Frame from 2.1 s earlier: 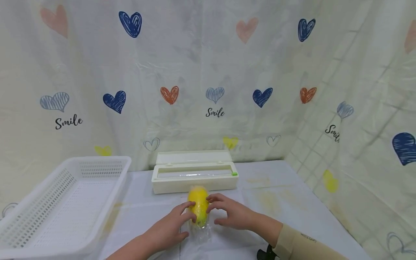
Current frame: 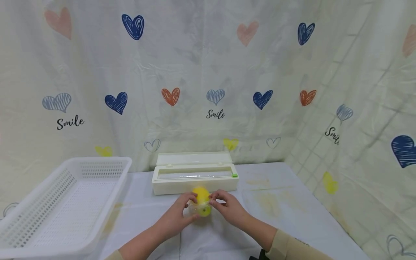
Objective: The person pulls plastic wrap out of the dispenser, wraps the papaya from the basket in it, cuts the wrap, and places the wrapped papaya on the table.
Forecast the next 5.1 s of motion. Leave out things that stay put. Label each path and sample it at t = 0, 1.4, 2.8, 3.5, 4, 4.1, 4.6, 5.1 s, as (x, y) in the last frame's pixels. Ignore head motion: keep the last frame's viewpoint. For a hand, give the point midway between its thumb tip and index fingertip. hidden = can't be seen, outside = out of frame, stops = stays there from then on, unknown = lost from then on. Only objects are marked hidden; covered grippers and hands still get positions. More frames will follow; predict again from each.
yellow papaya in plastic wrap: (202, 201) (200, 209) (201, 210) (200, 210) (200, 209) (200, 209) (201, 210) (204, 211)
left hand: (204, 210) (203, 210) (205, 210) (202, 210) (201, 209) (202, 209) (201, 206) (201, 192)
right hand: (216, 203) (210, 206) (209, 210) (209, 210) stops

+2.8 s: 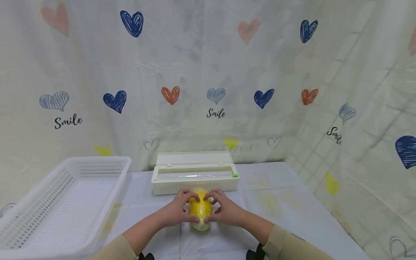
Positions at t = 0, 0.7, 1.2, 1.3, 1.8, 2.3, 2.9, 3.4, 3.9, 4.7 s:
left hand: (205, 210) (202, 211) (201, 210) (202, 210) (201, 206) (201, 192) (203, 203) (205, 206) (205, 206) (201, 204)
right hand: (209, 210) (210, 210) (210, 209) (210, 209) (213, 205) (211, 207) (216, 203) (209, 209) stops

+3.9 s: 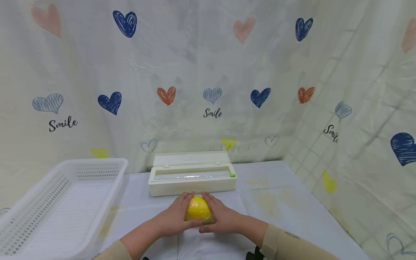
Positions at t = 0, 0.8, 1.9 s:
left hand: (202, 207) (198, 205) (194, 208)
right hand: (206, 211) (204, 210) (221, 209)

